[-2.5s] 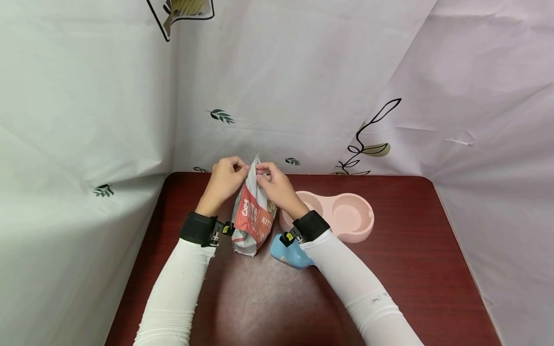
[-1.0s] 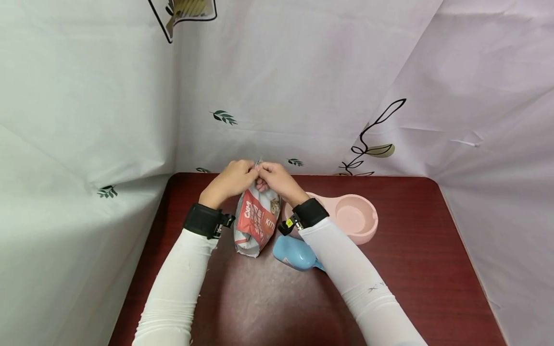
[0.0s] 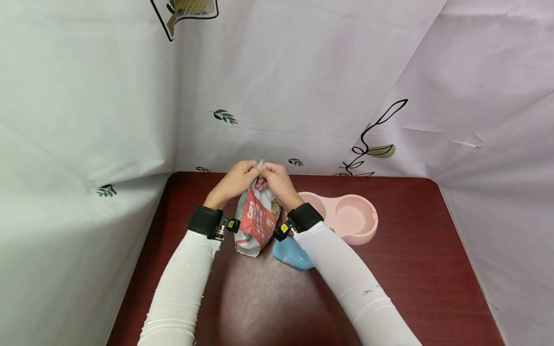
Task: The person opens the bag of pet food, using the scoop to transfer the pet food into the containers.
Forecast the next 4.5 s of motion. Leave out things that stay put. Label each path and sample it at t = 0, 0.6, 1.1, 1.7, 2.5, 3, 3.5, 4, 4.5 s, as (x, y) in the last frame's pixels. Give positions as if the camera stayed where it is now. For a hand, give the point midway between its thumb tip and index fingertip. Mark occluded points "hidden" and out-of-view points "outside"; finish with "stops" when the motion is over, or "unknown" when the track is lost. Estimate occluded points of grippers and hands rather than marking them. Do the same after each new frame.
left hand: (257, 173) (256, 173) (256, 173) (254, 173) (253, 178) (248, 178) (244, 178) (241, 179) (255, 173)
right hand: (260, 174) (261, 174) (263, 173) (263, 173) (258, 175) (264, 179) (271, 179) (274, 181) (264, 176)

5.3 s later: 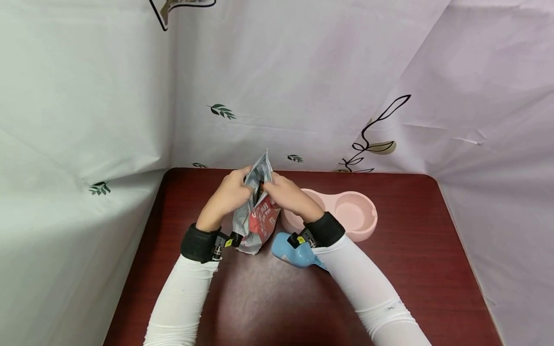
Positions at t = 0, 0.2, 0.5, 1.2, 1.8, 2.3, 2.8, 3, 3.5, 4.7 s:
red and white pet food bag: (257, 209) (257, 209) (258, 208) (260, 208) (261, 209) (261, 209) (262, 210) (261, 210) (261, 209) (246, 200)
left hand: (252, 175) (249, 174) (245, 173) (246, 175) (248, 179) (239, 177) (236, 176) (241, 177) (249, 175) (246, 179)
right hand: (264, 178) (268, 179) (273, 181) (281, 184) (280, 185) (290, 186) (297, 189) (294, 192) (288, 190) (267, 211)

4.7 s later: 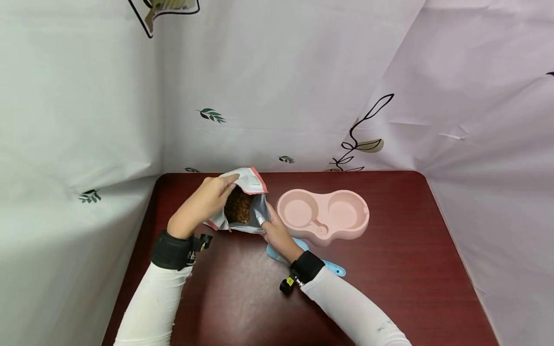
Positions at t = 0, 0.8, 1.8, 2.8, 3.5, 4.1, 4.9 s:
light blue plastic scoop: (297, 253) (297, 253) (297, 255) (295, 267) (292, 280) (296, 277) (307, 258)
left hand: (237, 181) (249, 199) stops
right hand: (260, 212) (270, 223) (322, 258) (319, 276) (317, 291) (322, 282) (314, 289)

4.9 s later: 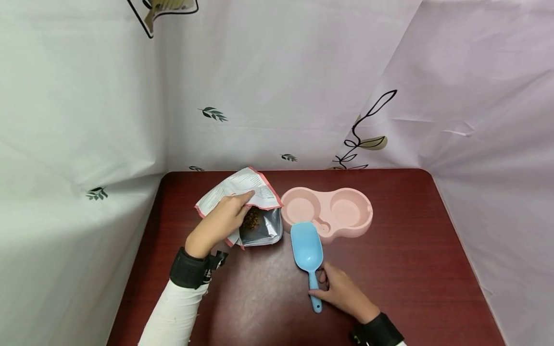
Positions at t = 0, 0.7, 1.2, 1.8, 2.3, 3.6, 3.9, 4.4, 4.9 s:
light blue plastic scoop: (309, 256) (310, 253) (308, 257) (316, 260) (309, 251) (281, 229) (278, 227) (273, 225) (269, 225)
right hand: (316, 286) (320, 288) (325, 286) (335, 286) (330, 273) (300, 244) (294, 240) (284, 235) (278, 236)

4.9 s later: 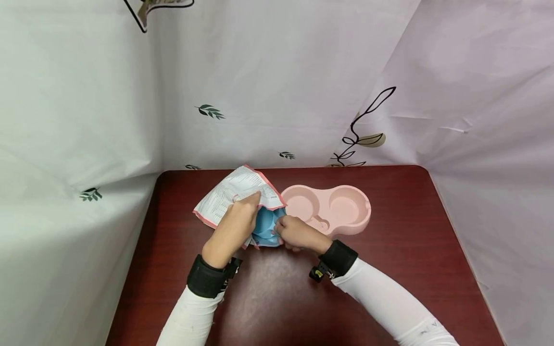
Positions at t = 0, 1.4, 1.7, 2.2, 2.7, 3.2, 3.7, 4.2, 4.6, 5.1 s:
light blue plastic scoop: (267, 224) (265, 223) (267, 226) (271, 228) (273, 229) (298, 233) (333, 221) (327, 219) (324, 216) (324, 211)
right hand: (277, 235) (274, 237) (280, 239) (285, 245) (289, 245) (320, 253) (352, 237) (347, 230) (344, 223) (342, 220)

